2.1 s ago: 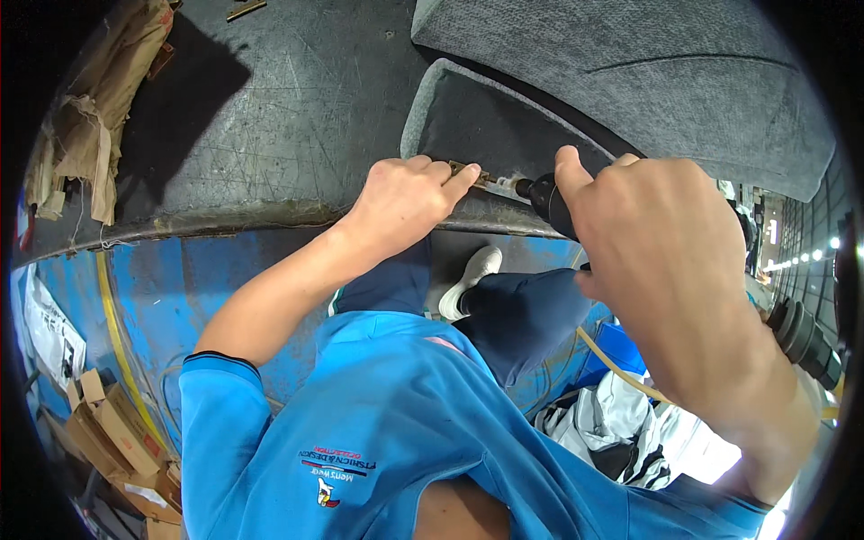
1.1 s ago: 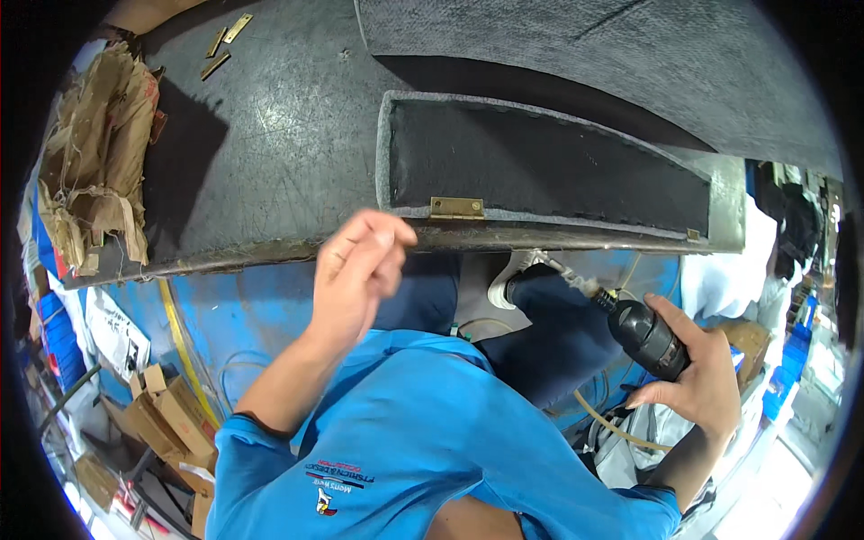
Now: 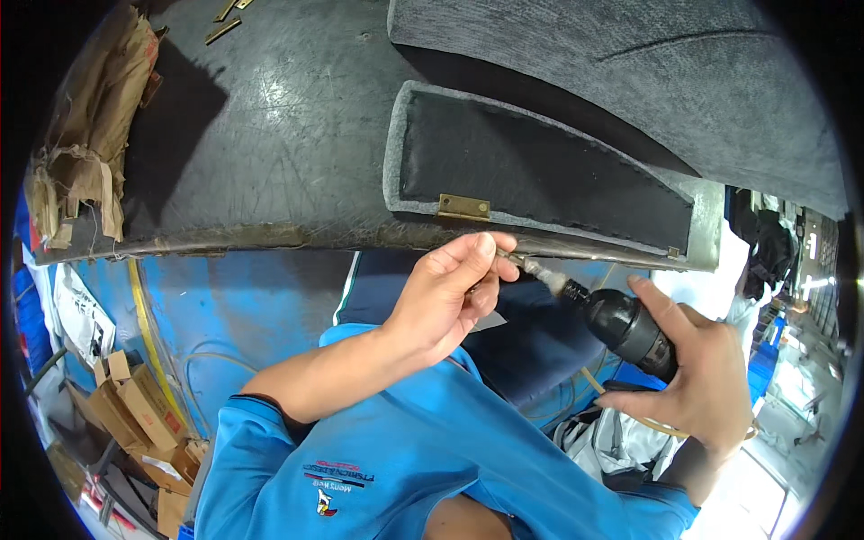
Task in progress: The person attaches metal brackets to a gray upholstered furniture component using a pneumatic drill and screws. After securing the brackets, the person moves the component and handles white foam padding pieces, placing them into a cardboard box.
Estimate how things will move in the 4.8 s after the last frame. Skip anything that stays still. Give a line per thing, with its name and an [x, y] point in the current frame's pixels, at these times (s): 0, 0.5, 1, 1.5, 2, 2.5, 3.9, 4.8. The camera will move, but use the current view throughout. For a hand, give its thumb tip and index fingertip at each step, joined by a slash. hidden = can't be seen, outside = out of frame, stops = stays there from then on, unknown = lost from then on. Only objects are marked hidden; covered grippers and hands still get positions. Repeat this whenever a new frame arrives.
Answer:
black pneumatic screwdriver: [632, 331] [626, 268] [618, 264] [564, 244] [495, 241] [530, 234] [759, 421] hidden
left hand: [484, 235]/[512, 246] [422, 124]/[398, 98] [426, 124]/[404, 93] [426, 124]/[419, 86] [431, 122]/[424, 86] [425, 120]/[417, 85] [806, 292]/[797, 310] [804, 290]/[786, 317]
right hand: [609, 409]/[644, 287] [608, 368]/[642, 219] [602, 370]/[633, 211] [607, 335]/[567, 177] [567, 329]/[491, 167] [561, 334]/[543, 171] [773, 439]/[751, 418] unknown

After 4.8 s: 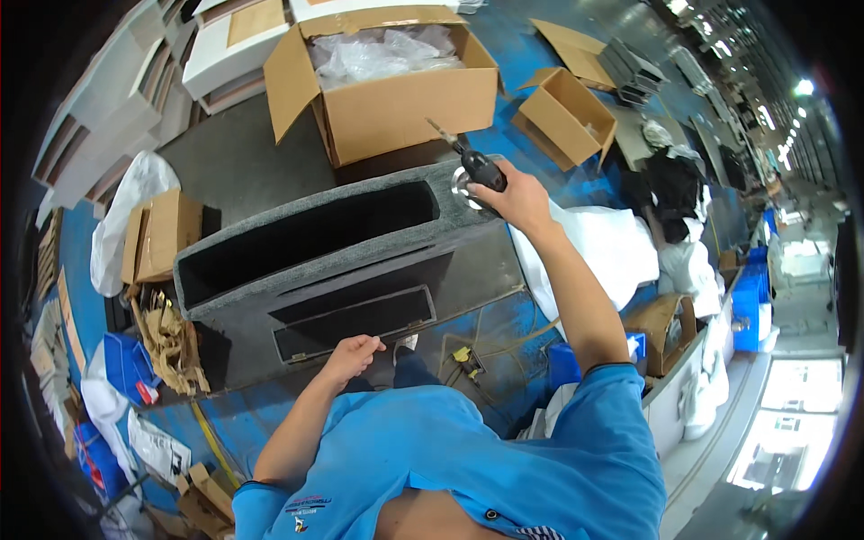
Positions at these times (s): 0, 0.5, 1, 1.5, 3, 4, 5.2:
gray upholstered lid panel with brass hinges: [355, 323] [354, 328] [362, 334] [393, 355] [328, 286] [327, 297] [347, 308]
left hand: [377, 340]/[381, 352] [371, 335]/[357, 322] [360, 324]/[356, 305] [356, 381]/[346, 368] [307, 316]/[311, 345] [194, 293]/[194, 297] [207, 299]/[203, 309]
right hand: [470, 191]/[493, 175] [466, 187]/[482, 166] [532, 180]/[531, 157] [475, 357]/[474, 350] [461, 220]/[458, 224] [442, 220]/[459, 234] [449, 229]/[474, 236]

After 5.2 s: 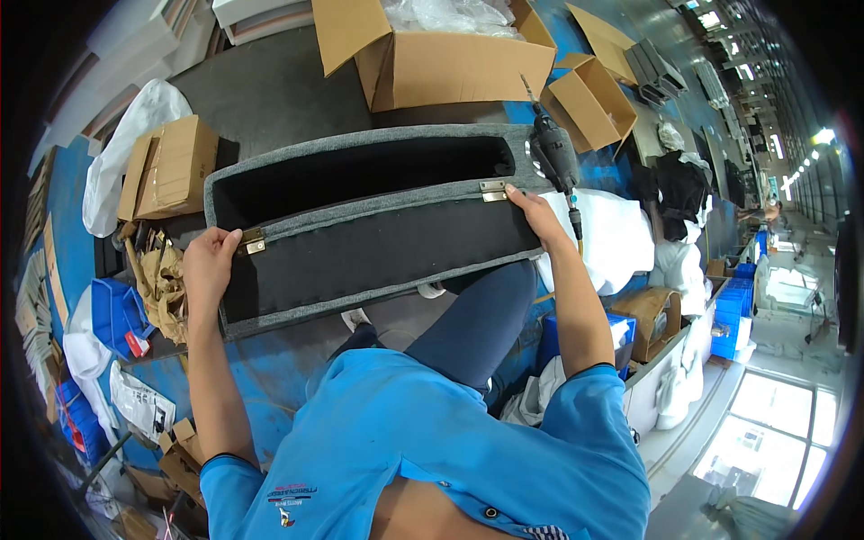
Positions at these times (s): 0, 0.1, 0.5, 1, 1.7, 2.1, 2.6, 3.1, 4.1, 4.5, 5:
gray upholstered lid panel with brass hinges: [385, 254] [385, 253] [373, 249] [366, 247] [378, 250] [360, 249] [359, 248] [361, 247] [374, 254] [410, 245] [408, 253]
left hand: [235, 232]/[227, 244] [236, 231]/[228, 243] [229, 233]/[219, 241] [217, 239]/[236, 246] [213, 241]/[235, 239] [216, 242]/[240, 243] [218, 237]/[240, 238] [217, 238]/[243, 237] [201, 250]/[215, 248] [472, 185]/[456, 172] [481, 192]/[477, 188]
right hand: [507, 188]/[519, 199] [504, 187]/[518, 198] [513, 180]/[506, 192] [516, 178]/[513, 192] [504, 186]/[509, 166] [507, 187]/[507, 173] [511, 183]/[511, 170] [511, 182]/[511, 169] [499, 188]/[501, 175] stops

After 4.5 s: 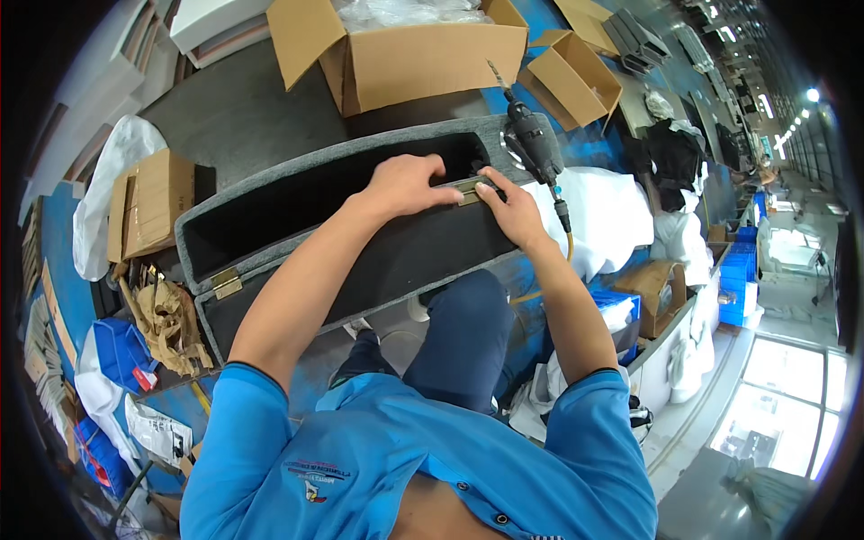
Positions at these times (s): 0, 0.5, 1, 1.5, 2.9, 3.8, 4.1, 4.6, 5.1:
black pneumatic screwdriver: [531, 139] [531, 139] [529, 132] [598, 216] [545, 177] [535, 172] [526, 243] [453, 308] [464, 273]
gray upholstered lid panel with brass hinges: [391, 259] [389, 272] [392, 268] [393, 276] [389, 284] [385, 280] [357, 278] stops
left hand: [450, 190]/[432, 178] [461, 196]/[458, 191] [459, 192]/[458, 193] [461, 194]/[459, 193] [463, 192]/[461, 195] [459, 182]/[456, 188] [378, 243]/[390, 235] [320, 265]/[343, 273] [333, 216]/[351, 219]
right hand: [480, 189]/[482, 172] [482, 195]/[486, 179] [514, 137]/[540, 143] [588, 223]/[592, 194] [550, 218]/[569, 170] [522, 212]/[568, 175] [524, 277]/[537, 237] [459, 364]/[455, 292] [461, 310]/[458, 264]

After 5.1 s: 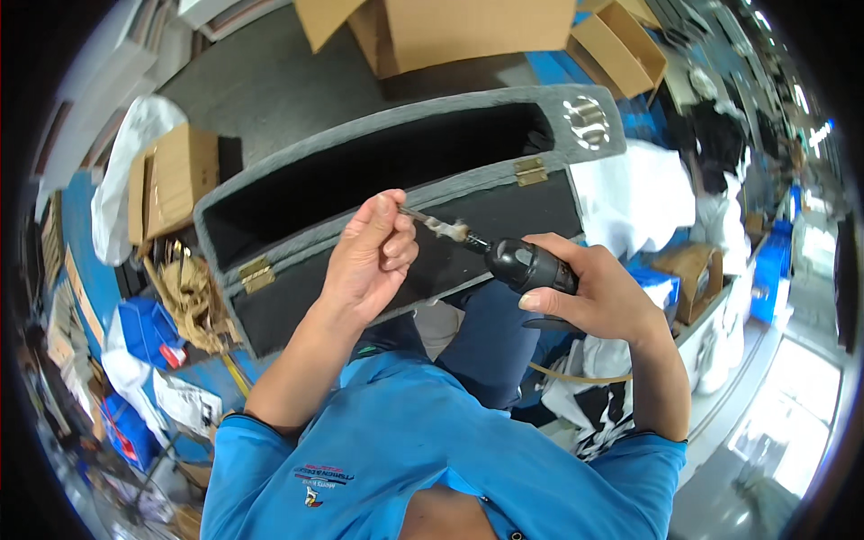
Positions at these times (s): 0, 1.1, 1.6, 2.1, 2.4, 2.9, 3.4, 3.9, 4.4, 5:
black pneumatic screwdriver: [532, 267] [318, 217] [316, 211] [321, 213] [318, 216] [326, 219] [324, 273] [268, 268] [270, 269] [248, 274]
gray upholstered lid panel with brass hinges: [421, 256] [391, 247] [394, 245] [389, 257] [388, 263] [385, 273] [393, 264] [385, 262] [383, 263] [379, 267]
left hand: [377, 195]/[399, 199] [246, 260]/[271, 272] [249, 253]/[272, 266] [243, 260]/[251, 278] [260, 246]/[255, 256] [263, 252]/[255, 260] [270, 244]/[259, 253] stops
right hand: [527, 311]/[523, 254] [285, 221]/[318, 219] [286, 218]/[319, 214] [291, 220]/[317, 220] [293, 225]/[318, 225] [303, 230]/[322, 221] [321, 352]/[334, 218] [283, 337]/[274, 226] [288, 333]/[273, 232] [276, 321]/[239, 251]

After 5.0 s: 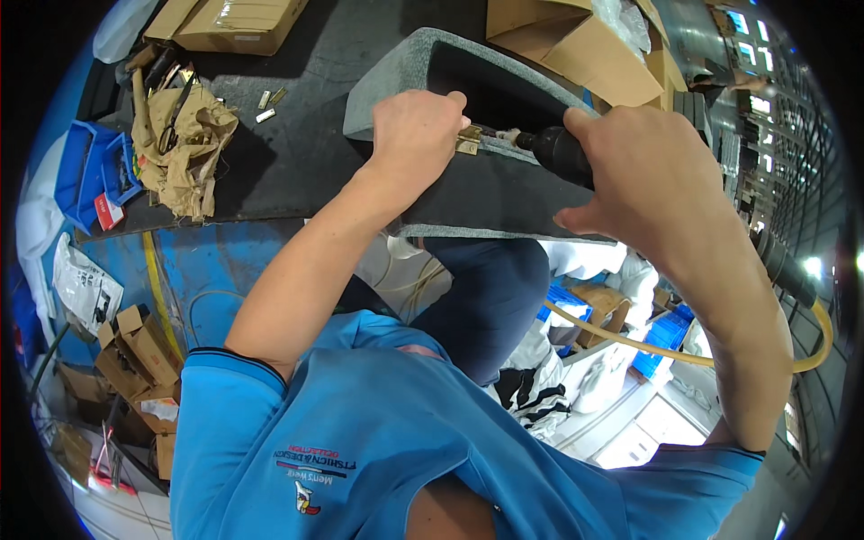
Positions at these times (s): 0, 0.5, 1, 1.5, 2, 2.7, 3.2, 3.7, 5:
black pneumatic screwdriver: [567, 155] [550, 147] [645, 246] [590, 387] [529, 338] [627, 257] [635, 251] [642, 256] [637, 263]
gray upholstered lid panel with brass hinges: [502, 194] [501, 196] [524, 197] [545, 173] [543, 133] [540, 138] [536, 138] [561, 144] [534, 204]
left hand: [466, 119]/[444, 120] [465, 120]/[443, 121] [480, 188]/[475, 169] [535, 172]/[536, 153] [569, 93]/[532, 76] [566, 97]/[553, 89] [584, 104]/[562, 105] [605, 124]/[584, 117] [597, 178]/[589, 194]
right hand: [580, 208]/[595, 143] [561, 206]/[581, 129] [627, 269]/[650, 252] [589, 378]/[582, 386] [531, 330]/[520, 339] [643, 254]/[617, 236] [652, 252]/[622, 235] [659, 257]/[635, 234] [626, 293]/[640, 248]

